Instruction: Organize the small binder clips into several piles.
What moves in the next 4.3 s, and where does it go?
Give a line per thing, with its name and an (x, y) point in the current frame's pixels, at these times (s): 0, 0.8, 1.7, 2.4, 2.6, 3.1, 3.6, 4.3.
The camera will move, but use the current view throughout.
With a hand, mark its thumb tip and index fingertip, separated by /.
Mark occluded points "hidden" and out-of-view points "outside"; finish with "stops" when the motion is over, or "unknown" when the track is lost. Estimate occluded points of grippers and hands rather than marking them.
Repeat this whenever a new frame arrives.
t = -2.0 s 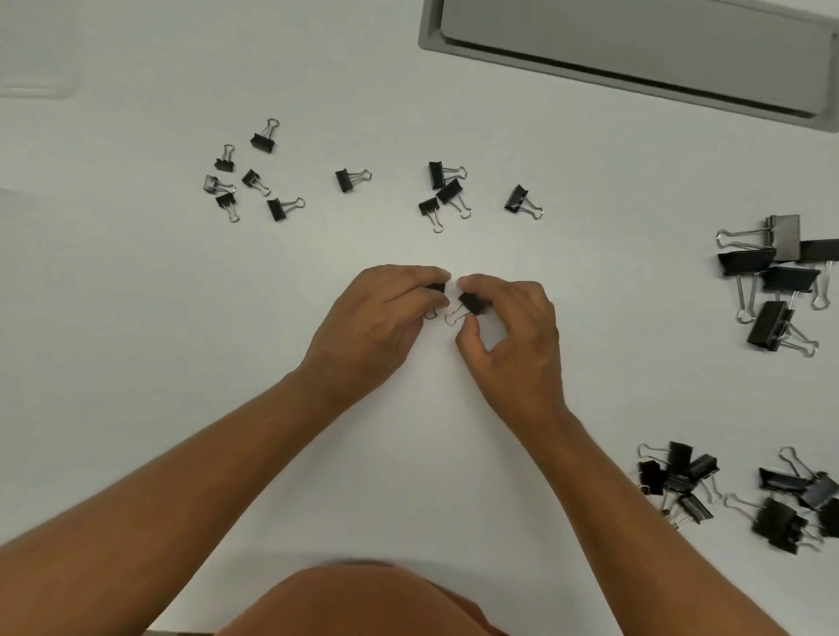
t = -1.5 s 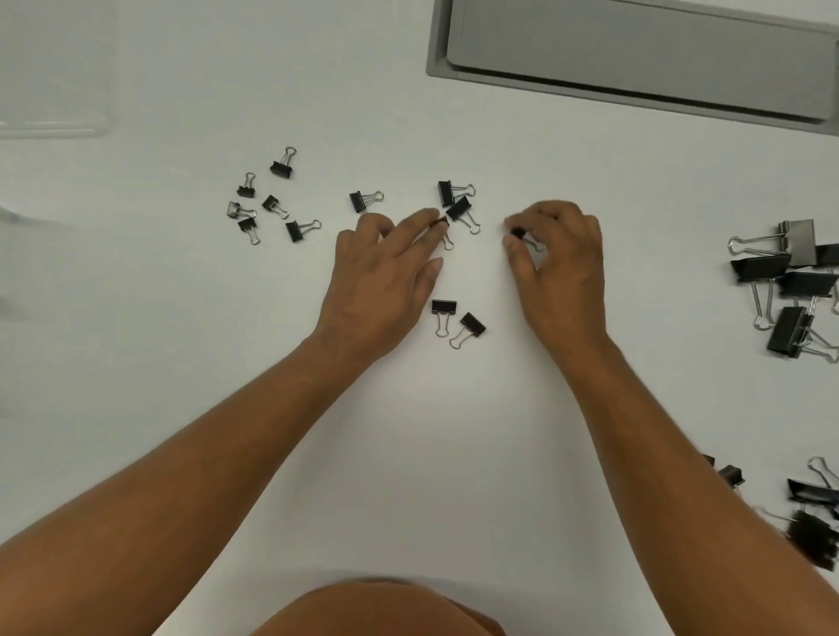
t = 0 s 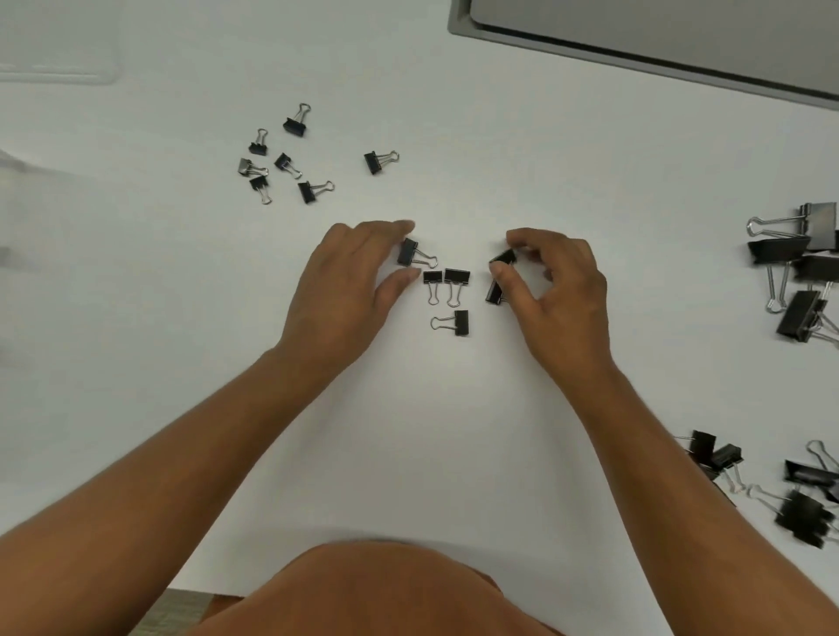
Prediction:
bunch of five small black binder clips: (458, 282) (458, 282) (458, 282) (482, 303) (475, 310) (542, 363) (693, 342) (650, 204)
small black binder clip: hidden (400, 267) (417, 204) stops
left hand: (409, 264)/(402, 227) (390, 294)/(377, 246) (422, 315)/(403, 272) (459, 335)/(422, 250) (427, 358)/(389, 283) (492, 397)/(468, 325) (592, 394)/(577, 327) (587, 389)/(571, 325)
right hand: (500, 265)/(508, 237) (425, 299)/(432, 282) (519, 255)/(527, 224) (493, 312)/(513, 265) (436, 322)/(460, 256) (505, 354)/(499, 309) (643, 339)/(631, 302) (630, 212)/(616, 197)

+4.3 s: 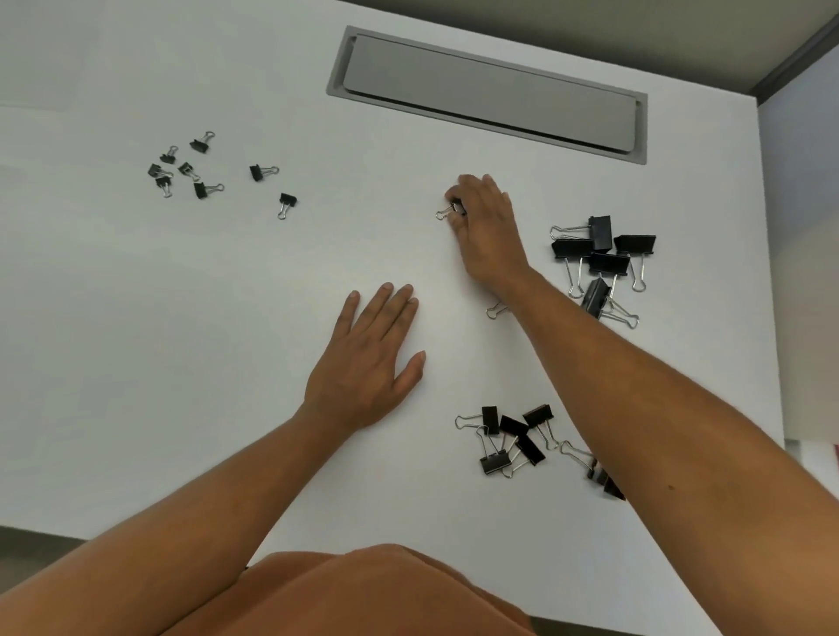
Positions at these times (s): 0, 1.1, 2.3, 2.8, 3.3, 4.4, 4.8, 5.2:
bunch of four small black binder clips: hidden hidden hidden hidden hidden (246, 248) (237, 252) (288, 270)
pile of medium black binder clips: (511, 438) (497, 426) (516, 420) stops
small black binder clip: (287, 202) (287, 202) (267, 253) (282, 267) (282, 267) (282, 267) hidden hidden
small black binder clip: (261, 172) (261, 172) (261, 172) (260, 209) hidden (250, 258) hidden hidden
left hand: (416, 349)/(405, 297) (406, 348)/(399, 301) (143, 205)/(129, 181) (139, 202)/(127, 181) (139, 202)/(127, 181) (135, 202)/(126, 183) (133, 204)/(120, 172) (151, 250)/(152, 226)
right hand: (458, 218)/(451, 208) (490, 396)/(495, 373) (223, 233)/(223, 219) (246, 206)/(248, 202) (185, 198)/(193, 181) (266, 227)/(256, 214) (200, 262)/(217, 226) (280, 289)/(271, 282)

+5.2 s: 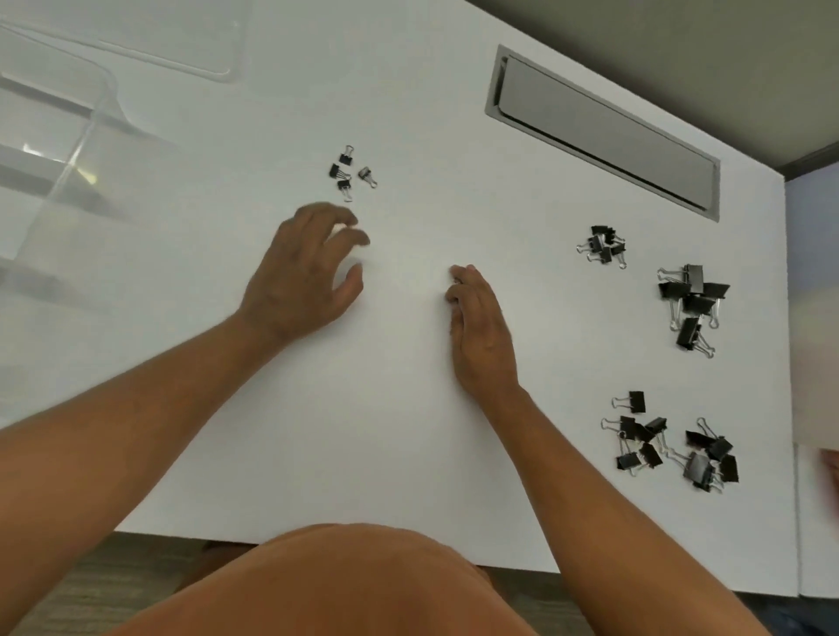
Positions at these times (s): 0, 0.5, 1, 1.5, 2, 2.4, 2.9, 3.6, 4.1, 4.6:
bunch of tiny black binder clips: (349, 173) (349, 173) (349, 173) (349, 173) (349, 173) (349, 173) (394, 221) (519, 328) (523, 328) (527, 328)
bunch of four small black binder clips: (459, 288) (582, 322) (575, 317) (604, 328) stops
left hand: (353, 263)/(355, 238) (491, 371)/(495, 350) (572, 335)/(580, 285) (597, 326)/(601, 309) (439, 261)/(437, 242) (354, 206)/(333, 160) (392, 227)/(387, 232) (500, 343)/(497, 305) (514, 348)/(511, 325) (620, 475)/(637, 424)
right hand: (463, 309)/(450, 300) (618, 313)/(600, 301) (578, 340)/(597, 300) (609, 340)/(609, 316) (544, 337)/(550, 320) (387, 210)/(372, 170) (398, 216)/(388, 223) (538, 344)/(537, 316) (540, 350)/(538, 324) (647, 473)/(649, 457)

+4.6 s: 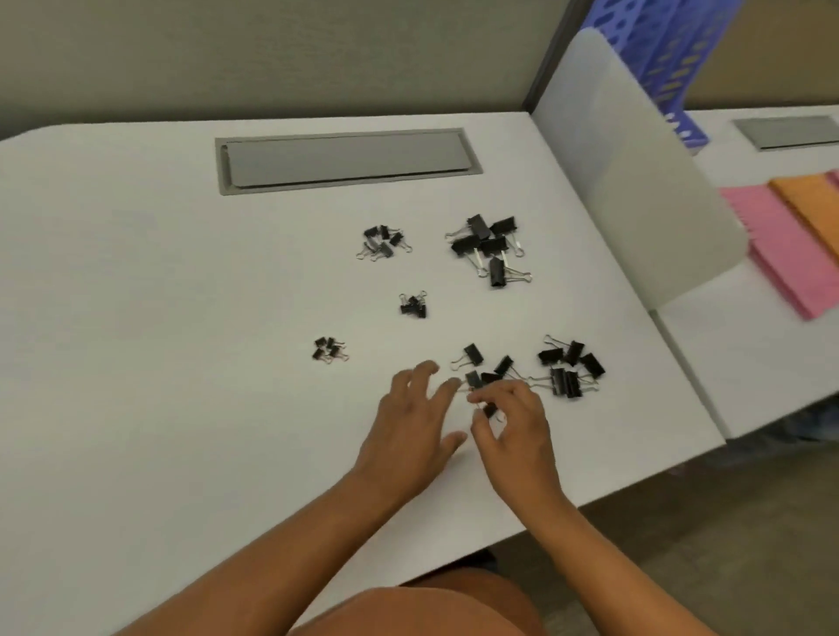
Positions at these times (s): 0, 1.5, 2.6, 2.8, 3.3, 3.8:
pile of medium black binder clips: (485, 379) (422, 405) stops
pile of large black binder clips: (569, 368) (525, 364) (538, 371) stops
pile of extra-large black binder clips: (488, 245) (488, 245) (479, 253) (483, 266) (496, 270) (496, 270)
left hand: (462, 428)/(454, 375) (450, 400)/(427, 387) (421, 306)/(410, 299) (419, 306)/(410, 299) (394, 250)/(376, 227) (379, 253)/(360, 219)
right hand: (480, 413)/(469, 399) (515, 384)/(508, 354) (471, 266)/(466, 242) (475, 281)/(471, 255) (434, 240)/(424, 217) (394, 245)/(379, 232)

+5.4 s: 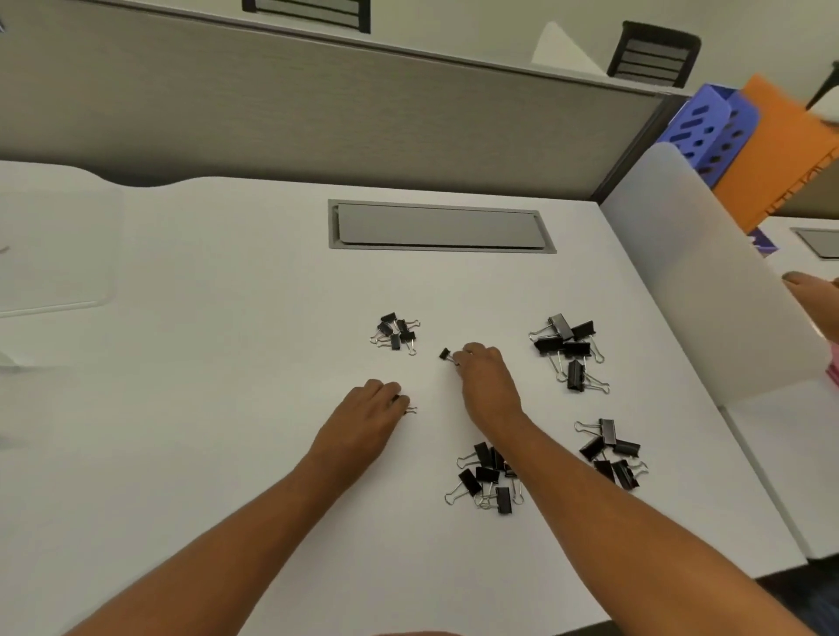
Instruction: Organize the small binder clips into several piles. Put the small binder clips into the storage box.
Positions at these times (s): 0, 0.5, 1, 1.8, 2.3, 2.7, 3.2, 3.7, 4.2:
bunch of tiny black binder clips: (401, 404) (389, 406) (385, 400) (389, 403) (403, 415) (364, 471) (2, 561) outside outside
left hand: (382, 408)/(398, 403) (386, 414)/(379, 396) (377, 410)/(371, 405) (380, 408)/(375, 412) (387, 430)/(374, 435) (319, 469)/(319, 455) outside outside outside
right hand: (481, 374)/(462, 373) (437, 389)/(433, 368) (400, 412)/(396, 403) (400, 401)/(391, 401) (400, 413)/(408, 414) (362, 457)/(344, 444) (54, 497)/(21, 523) outside outside

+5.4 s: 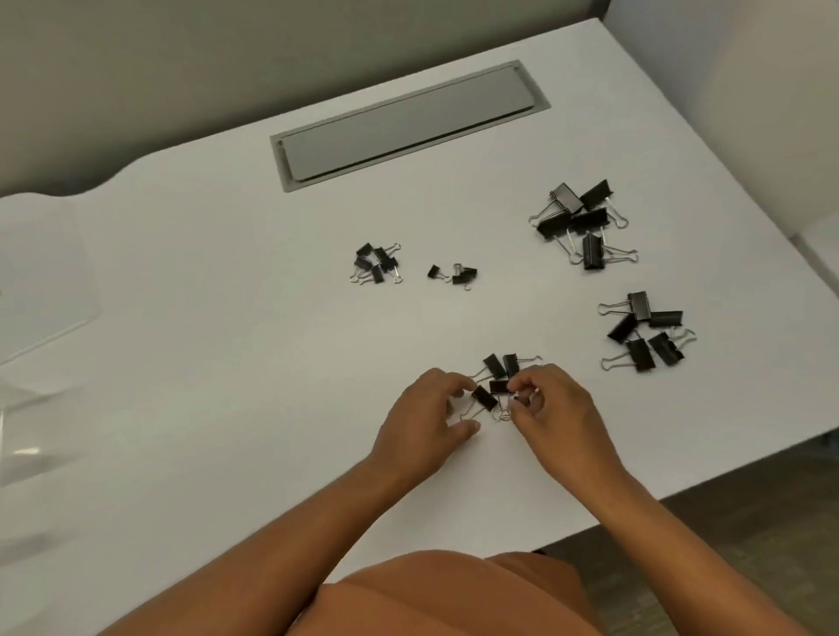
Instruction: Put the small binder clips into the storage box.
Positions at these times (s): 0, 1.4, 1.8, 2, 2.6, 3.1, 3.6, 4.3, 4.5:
bunch of four small black binder clips: (456, 274) (468, 274) (464, 276) (472, 280) (503, 309) (392, 368) (51, 522) outside outside
left hand: (479, 420)/(475, 386) (448, 273)/(454, 267) (459, 284)/(451, 280) (461, 289)/(452, 293) (461, 294)/(443, 296) (345, 357)/(346, 369) outside outside outside
right hand: (512, 401)/(506, 390) (510, 258)/(498, 258) (472, 279)/(472, 262) (471, 282)/(480, 278) (495, 289)/(494, 299) (393, 344)/(372, 353) (23, 519)/(26, 505) outside outside

